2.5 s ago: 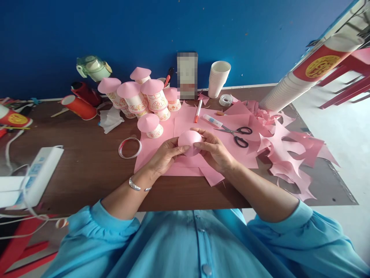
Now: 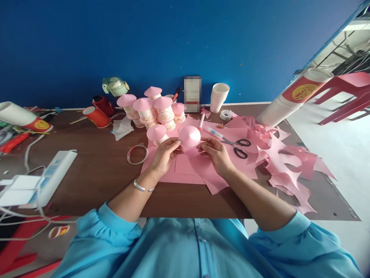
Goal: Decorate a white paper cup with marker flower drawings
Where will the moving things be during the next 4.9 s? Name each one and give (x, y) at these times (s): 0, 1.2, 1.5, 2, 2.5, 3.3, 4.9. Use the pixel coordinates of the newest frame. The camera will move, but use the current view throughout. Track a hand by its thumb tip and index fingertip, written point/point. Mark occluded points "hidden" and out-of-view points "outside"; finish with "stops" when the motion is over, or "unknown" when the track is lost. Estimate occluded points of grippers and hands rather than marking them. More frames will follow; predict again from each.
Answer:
pink paper cone: (190, 137) (155, 153) stops
left hand: (182, 141)/(180, 142) (149, 156)/(150, 153) (159, 161)/(160, 153) (162, 159)/(167, 157) (195, 183)/(200, 164) (197, 165)/(197, 148) (178, 154)/(183, 153)
right hand: (200, 144)/(201, 140) (192, 161)/(187, 160) (189, 164)/(185, 164) (188, 165)/(185, 165) (196, 150)/(200, 159) (215, 136)/(212, 135) (188, 184)/(184, 172)

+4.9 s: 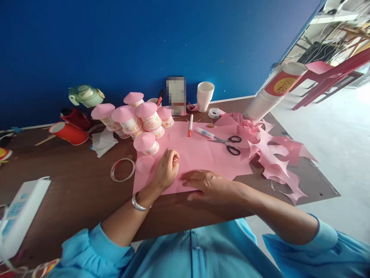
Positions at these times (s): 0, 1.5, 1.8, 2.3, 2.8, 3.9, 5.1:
left hand: (171, 161)/(177, 160) (177, 162)/(181, 162) (178, 161)/(181, 162) (178, 161)/(182, 162) (179, 161)/(182, 163) (181, 158)/(182, 162) (201, 112)/(199, 105)
right hand: (187, 193)/(181, 180) (187, 118)/(190, 115) (208, 113)/(207, 111) (184, 113)/(183, 106) (216, 118)/(219, 116) (210, 110)/(209, 112) (197, 97)/(199, 89)

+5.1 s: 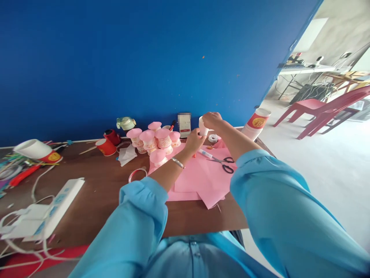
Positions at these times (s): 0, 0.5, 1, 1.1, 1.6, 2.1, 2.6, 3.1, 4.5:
white paper cup: (203, 124) (205, 117) (206, 107) (206, 108) (188, 158) (189, 166) stops
right hand: (200, 125)/(202, 120) (201, 125)/(202, 120) (210, 108)/(208, 111) (216, 110)/(212, 113) (197, 166)/(199, 170) (204, 159)/(201, 162) (200, 161)/(197, 161) (204, 161)/(201, 161) (199, 151)/(194, 151)

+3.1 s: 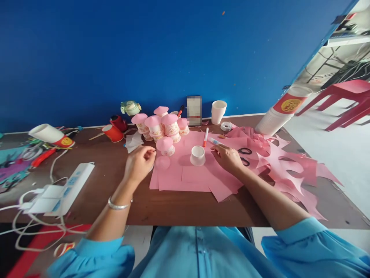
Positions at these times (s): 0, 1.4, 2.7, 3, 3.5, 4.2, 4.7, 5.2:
white marker with red end: (206, 137) (206, 137) (211, 152) (206, 159) (205, 160) stops
red marker cap: (204, 144) (204, 144) (216, 139) (212, 146) (213, 150) stops
left hand: (154, 154)/(156, 153) (196, 164)/(194, 151) (193, 162)/(189, 155) (201, 173)/(198, 171) (200, 171)/(196, 172) (202, 174)/(198, 177) (203, 172)/(200, 175) (203, 170)/(198, 174)
right hand: (213, 151)/(211, 151) (209, 140)/(203, 139) (213, 144)/(214, 145) (207, 153)/(209, 153) (209, 155)/(205, 157) (218, 140)/(214, 150) (213, 152)/(211, 150) (211, 158)/(200, 156)

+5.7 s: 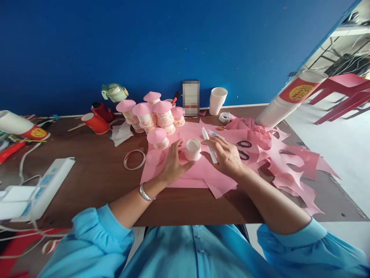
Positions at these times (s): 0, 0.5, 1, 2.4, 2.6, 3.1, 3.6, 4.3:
white paper cup: (193, 150) (194, 151) (193, 152) (185, 145) (185, 147) (186, 148) (188, 149) (189, 150)
white marker with red end: (209, 146) (204, 146) (208, 146) (234, 156) (227, 170) (215, 172) stops
left hand: (194, 160)/(183, 141) (196, 164)/(193, 144) (198, 162)/(194, 146) (190, 159)/(190, 142) (194, 162)/(191, 143) (197, 162)/(192, 143) (198, 164)/(193, 144) (198, 166)/(194, 147)
right hand: (205, 151)/(199, 143) (196, 154)/(195, 144) (197, 155)/(201, 144) (219, 155)/(213, 149) (209, 165)/(206, 164) (202, 165)/(200, 165) stops

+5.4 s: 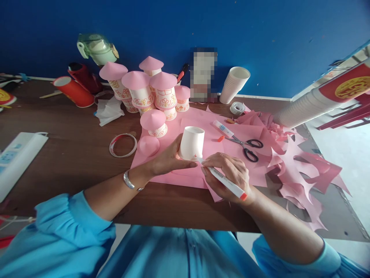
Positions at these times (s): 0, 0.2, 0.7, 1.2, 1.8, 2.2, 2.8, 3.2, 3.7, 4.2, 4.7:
white marker with red end: (222, 178) (221, 179) (232, 174) (222, 174) (228, 176) (227, 179) (226, 178) (224, 180) (226, 180) (231, 178) (230, 177)
left hand: (201, 165)/(196, 138) (200, 165)/(196, 138) (194, 159)/(196, 133) (196, 160)/(197, 138) (198, 162)/(196, 139) (201, 165)/(196, 143) (202, 165)/(197, 142) (203, 166)/(196, 140) (199, 166)/(196, 139) (197, 161)/(201, 137) (195, 162)/(203, 141)
right hand: (205, 166)/(203, 167) (204, 168)/(203, 171) (212, 162)/(211, 161) (206, 167)/(204, 160) (210, 166)/(208, 165) (209, 167)/(206, 167) (208, 167)/(205, 169) (205, 168)/(203, 169) (207, 167)/(204, 168) (212, 165)/(209, 166) (212, 163)/(211, 166)

